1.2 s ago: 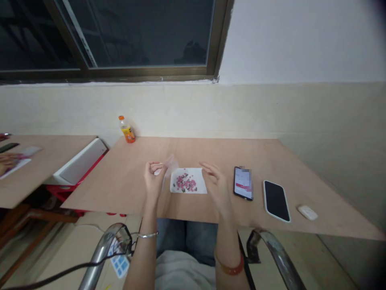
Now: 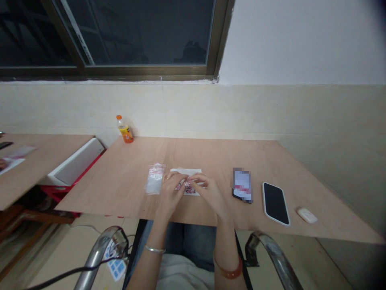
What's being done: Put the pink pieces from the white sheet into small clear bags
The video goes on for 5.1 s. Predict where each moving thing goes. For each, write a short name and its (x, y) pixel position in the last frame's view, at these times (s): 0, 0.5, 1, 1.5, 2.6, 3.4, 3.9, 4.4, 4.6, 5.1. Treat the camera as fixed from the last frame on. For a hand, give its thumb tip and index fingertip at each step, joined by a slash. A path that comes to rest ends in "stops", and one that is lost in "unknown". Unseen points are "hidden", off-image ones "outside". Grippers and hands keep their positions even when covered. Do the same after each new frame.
small clear zip bag: (188, 182) (188, 163) (185, 175) (187, 186) (170, 186) (180, 184) (178, 181) (178, 184) (178, 189) (181, 189)
left hand: (187, 182)/(188, 179) (189, 187)/(193, 172) (187, 187)/(188, 166) (189, 191)/(191, 178) (176, 179)/(172, 172) (185, 188)/(181, 176) (183, 185)/(177, 171) (183, 186)/(179, 174) (186, 190)/(183, 180) (185, 193)/(184, 179)
right hand: (191, 182)/(187, 182) (187, 190)/(190, 170) (192, 181)/(185, 175) (185, 190)/(182, 181) (195, 193)/(193, 189) (190, 177)/(188, 173) (192, 192)/(191, 191) (191, 189)/(190, 189) (193, 182)/(192, 182) (193, 180)/(191, 179)

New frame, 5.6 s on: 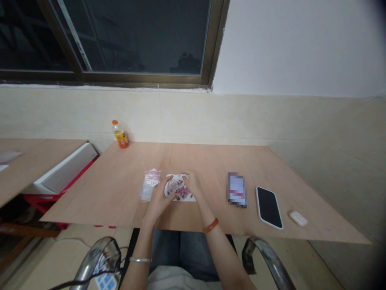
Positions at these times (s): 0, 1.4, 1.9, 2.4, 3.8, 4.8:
small clear zip bag: (172, 188) (171, 191) (171, 188) (172, 195) (170, 190) (174, 196)
left hand: (176, 193)/(173, 178) (176, 192)/(172, 179) (176, 192)/(172, 176) (179, 196)/(176, 182) (172, 192)/(170, 178) (178, 199)/(178, 186)
right hand: (184, 177)/(181, 174) (185, 176)/(182, 176) (188, 183)/(185, 178) (190, 177)/(189, 175) (175, 195)/(175, 196) (180, 184)/(179, 185)

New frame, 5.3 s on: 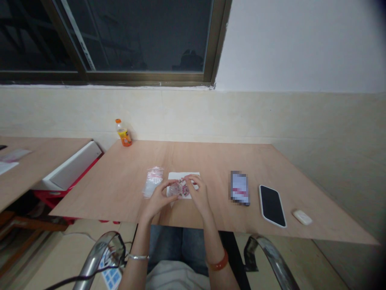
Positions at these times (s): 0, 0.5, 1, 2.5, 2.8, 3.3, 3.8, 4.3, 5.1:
left hand: (178, 196)/(178, 182) (174, 190)/(173, 176) (176, 190)/(173, 179) (179, 195)/(178, 181) (180, 191)/(178, 181) (176, 187)/(177, 179) (177, 193)/(175, 178) (181, 197)/(180, 182) (174, 184)/(184, 184)
right hand: (187, 179)/(184, 180) (180, 194)/(180, 193) (179, 193)/(179, 191) (194, 180)/(190, 181) (199, 192)/(197, 186) (196, 197)/(190, 193) (195, 186)/(193, 185) (187, 181)/(186, 182) (188, 180)/(187, 185)

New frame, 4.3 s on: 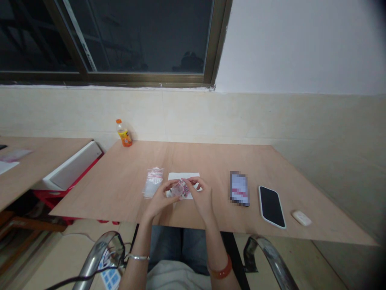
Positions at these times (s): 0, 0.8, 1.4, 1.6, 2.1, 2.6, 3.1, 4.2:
left hand: (181, 197)/(180, 182) (174, 184)/(184, 184) (167, 179)/(182, 178) (165, 178)/(179, 177) (165, 177)/(178, 176) (165, 178)/(178, 176) (156, 178)/(169, 172) (165, 177)/(179, 175)
right hand: (187, 181)/(186, 182) (188, 180)/(187, 185) (193, 179)/(192, 181) (192, 186)/(192, 187) (188, 213)/(179, 205) (187, 213)/(180, 204) (190, 203)/(187, 196) (185, 203)/(185, 207)

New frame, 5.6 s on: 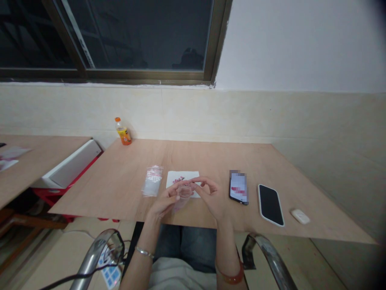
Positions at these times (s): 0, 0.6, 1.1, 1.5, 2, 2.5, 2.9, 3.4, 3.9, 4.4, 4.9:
small clear zip bag: (183, 195) (180, 187) (182, 185) (183, 188) (184, 188) (186, 188) (187, 187) (184, 187) stops
left hand: (179, 197)/(187, 183) (182, 186)/(174, 171) (177, 179)/(175, 172) (177, 181)/(177, 180) (178, 181)/(178, 181) (182, 182)/(183, 183) stops
right hand: (193, 184)/(191, 182) (178, 202)/(183, 175) (186, 186)/(185, 177) (188, 182)/(185, 181) (190, 180)/(187, 182) (191, 179)/(188, 181) (193, 179)/(191, 182) (191, 180)/(190, 183) (187, 180)/(186, 180) (185, 180)/(185, 182) (184, 182)/(183, 182)

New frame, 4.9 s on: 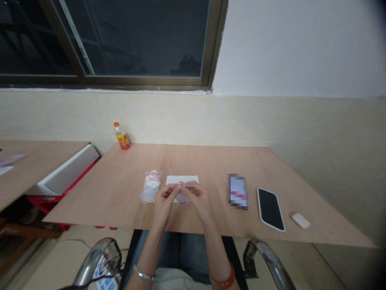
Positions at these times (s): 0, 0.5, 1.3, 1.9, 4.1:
small clear zip bag: (182, 194) (182, 193) (184, 194) (197, 191) hidden
left hand: (180, 187)/(181, 187) (180, 187)/(180, 189) (181, 186)/(182, 188) (192, 183)/(194, 186) (151, 185)/(147, 182)
right hand: (183, 187)/(181, 187) (184, 186)/(183, 187) (186, 185)/(184, 186) (204, 181)/(199, 184) (198, 181)/(201, 174)

